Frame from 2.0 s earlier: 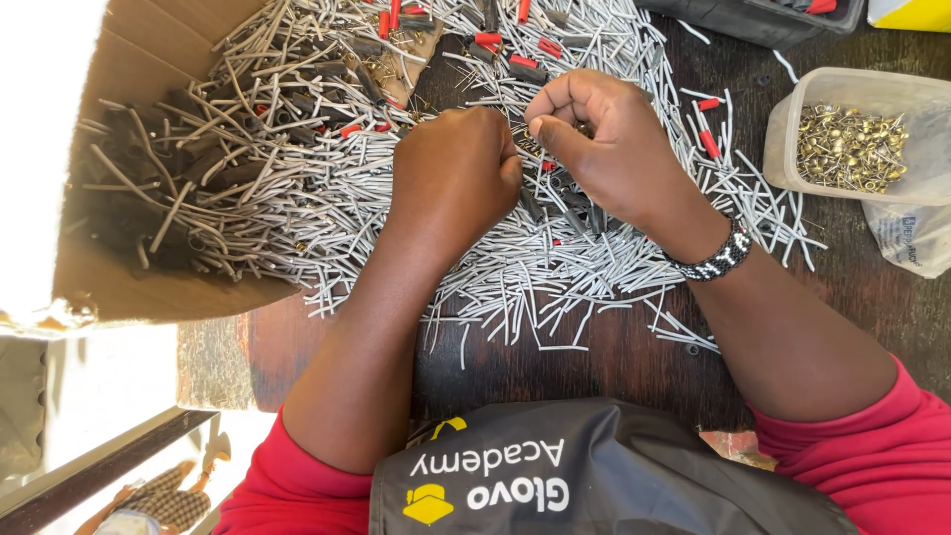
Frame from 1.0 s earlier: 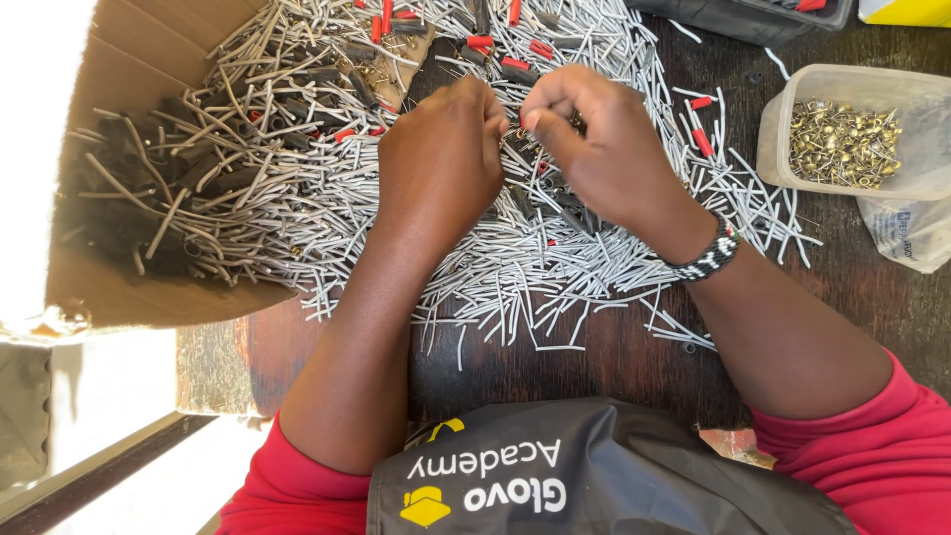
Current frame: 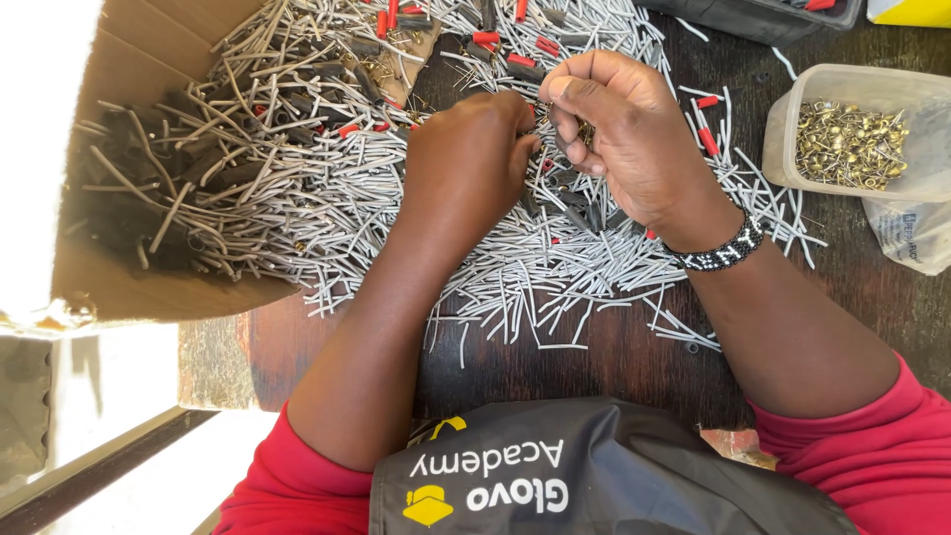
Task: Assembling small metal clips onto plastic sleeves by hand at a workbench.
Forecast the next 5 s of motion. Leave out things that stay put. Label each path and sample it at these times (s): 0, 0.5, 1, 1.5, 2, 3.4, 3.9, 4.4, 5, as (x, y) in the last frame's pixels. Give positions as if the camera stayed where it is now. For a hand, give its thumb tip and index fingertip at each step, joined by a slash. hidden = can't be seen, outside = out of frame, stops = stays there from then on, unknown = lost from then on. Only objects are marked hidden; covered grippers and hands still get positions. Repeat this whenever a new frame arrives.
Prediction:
left hand: (529, 142)/(520, 136) (521, 135)/(516, 141) (530, 105)/(520, 110) (548, 94)/(529, 93) (539, 140)/(532, 138) (524, 157)/(529, 152) (527, 154)/(531, 151) (522, 138)/(527, 136) (557, 104)/(544, 114)
right hand: (554, 89)/(546, 100) (537, 103)/(536, 112) (542, 91)/(540, 94) (558, 78)/(552, 106) (570, 70)/(566, 91) (549, 86)/(549, 105) (547, 87)/(549, 108) (545, 86)/(549, 105) (563, 66)/(555, 99)

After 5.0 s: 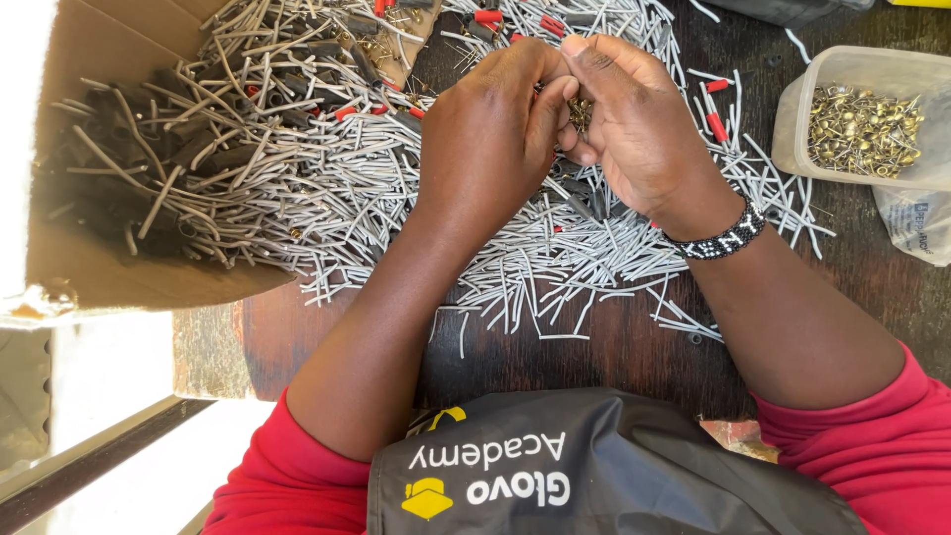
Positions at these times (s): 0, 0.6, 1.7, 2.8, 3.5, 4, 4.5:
handful of brass pins: (580, 113) (589, 108) (577, 109) (596, 105) (664, 108) (715, 110) (719, 111)
left hand: (563, 84)/(548, 95) (534, 139)/(526, 124) (552, 69)/(546, 80) (511, 141)/(524, 128) (497, 78)/(501, 84) (518, 83)/(526, 76) (574, 81)/(575, 52)
right hand: (569, 44)/(561, 79) (565, 58)/(564, 75) (572, 39)/(560, 83) (573, 52)/(571, 65) (660, 80)/(640, 86) (678, 71)/(651, 87) (692, 73)/(665, 77)

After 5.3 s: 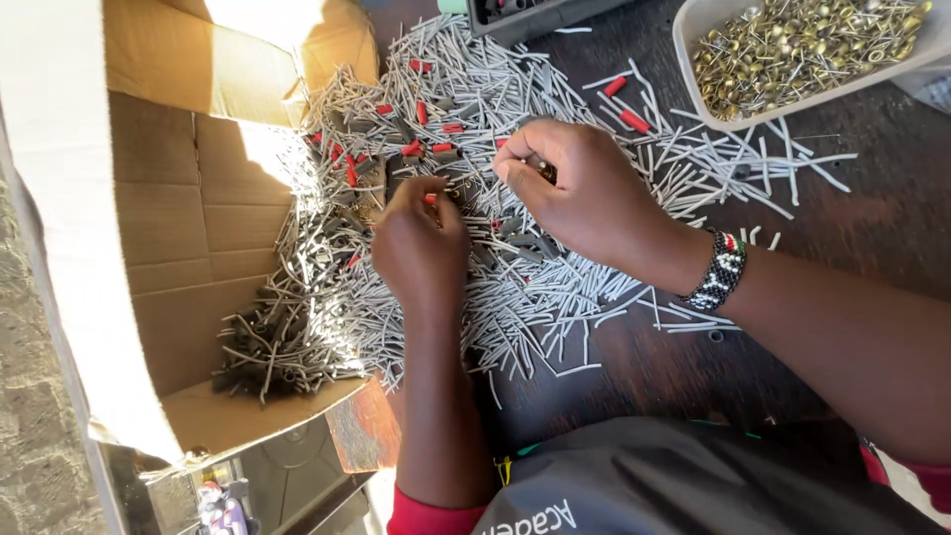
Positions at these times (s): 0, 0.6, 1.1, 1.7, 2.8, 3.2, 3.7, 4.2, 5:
handful of brass pins: (542, 169) (545, 173) (538, 189) (531, 209) hidden hidden hidden hidden (526, 210)
left hand: (440, 203)/(448, 191) (461, 185)/(461, 184) (484, 185)/(485, 179) (375, 209)/(363, 208) (358, 212)/(361, 204) (365, 209)/(358, 203) (364, 209)/(345, 202) (367, 207)/(361, 204) (395, 188)/(398, 187)
right hand: (508, 164)/(499, 173) (510, 166)/(499, 178) (504, 158)/(501, 180) (494, 173)/(494, 205) (480, 182)/(485, 212) (483, 186)/(484, 214) (481, 187)/(482, 212) (483, 188)/(484, 213) (491, 175)/(482, 207)

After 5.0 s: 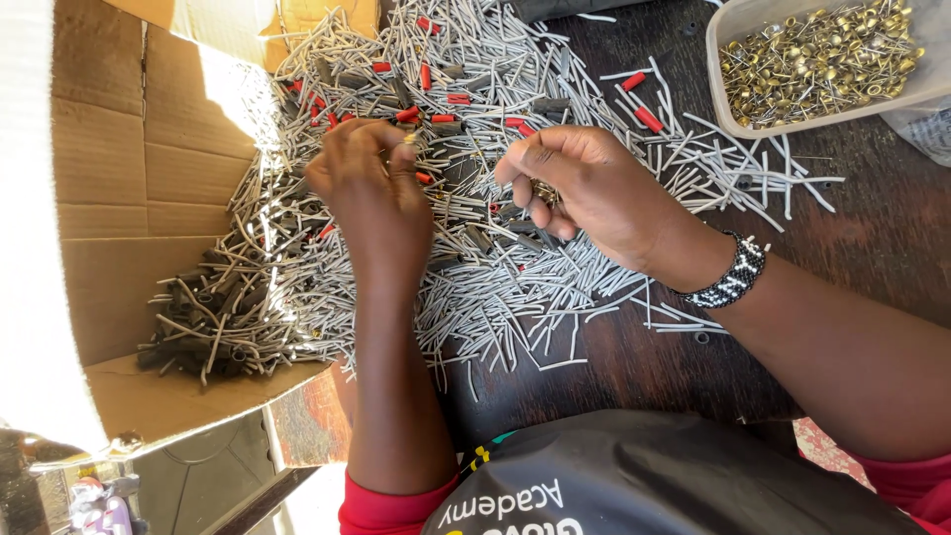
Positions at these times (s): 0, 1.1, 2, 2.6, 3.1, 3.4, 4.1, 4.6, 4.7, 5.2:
left hand: (399, 151)/(404, 151) (310, 182)/(317, 172) (344, 189)/(337, 178) (400, 152)/(399, 149) (428, 149)/(423, 139) (371, 173)/(368, 148) (359, 172)/(359, 159) (363, 179)/(370, 163) (363, 179)/(371, 164) (435, 156)/(444, 155)
right hand: (517, 149)/(499, 184) (530, 121)/(505, 163) (523, 138)/(504, 167) (522, 141)/(503, 173) (523, 139)/(502, 178) (520, 144)/(503, 178) (519, 149)/(502, 181) (515, 151)/(501, 188) stops

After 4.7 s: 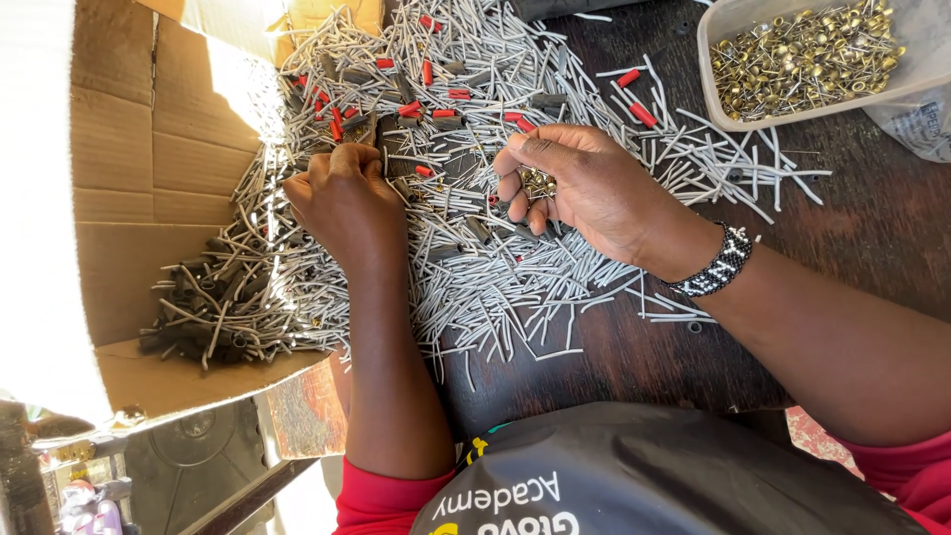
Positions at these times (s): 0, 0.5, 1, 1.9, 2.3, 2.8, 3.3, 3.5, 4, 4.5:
handful of brass pins: (536, 183) (537, 184) (535, 187) (535, 181) (538, 183) (539, 196) (529, 203) (524, 203) (530, 185) outside
left hand: (365, 172)/(374, 157) (436, 147)/(444, 146) (485, 149)/(499, 144) (496, 142)/(504, 139) (522, 164)/(519, 159) (505, 183)/(504, 171) (418, 163)/(409, 157) (435, 176)/(419, 174) (426, 167)/(419, 177) (431, 180)/(413, 178)
right hand: (512, 142)/(501, 178) (517, 145)/(503, 178) (513, 145)/(502, 177) (513, 138)/(505, 162) (525, 136)/(498, 155) (519, 159)/(514, 164) (500, 169)/(500, 189) (497, 171)/(496, 186) (510, 149)/(498, 164) outside

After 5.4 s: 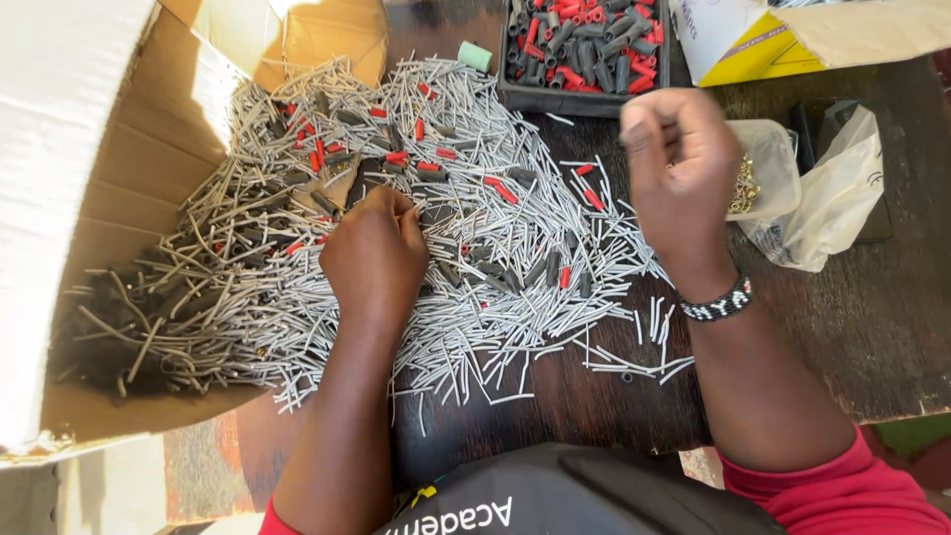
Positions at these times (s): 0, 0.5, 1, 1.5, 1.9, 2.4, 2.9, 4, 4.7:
thin white plastic sleeve: hidden (455, 211) (487, 209) (526, 189) (623, 109) (659, 69) outside hidden hidden
left hand: (408, 216)/(404, 220) (454, 216)/(452, 219) (479, 217)/(468, 210) (431, 227)/(435, 226) (438, 227)/(435, 219) (426, 238)/(428, 231) (429, 212)/(425, 213) (492, 208)/(495, 218) (488, 212)/(493, 215)
right hand: (636, 109)/(630, 122) (506, 206)/(509, 203) (515, 194)/(514, 208) (536, 169)/(538, 185) (674, 86)/(660, 115) (703, 85)/(702, 82) (807, 21)/(812, 10) (498, 224)/(493, 190) (500, 214)/(496, 203)

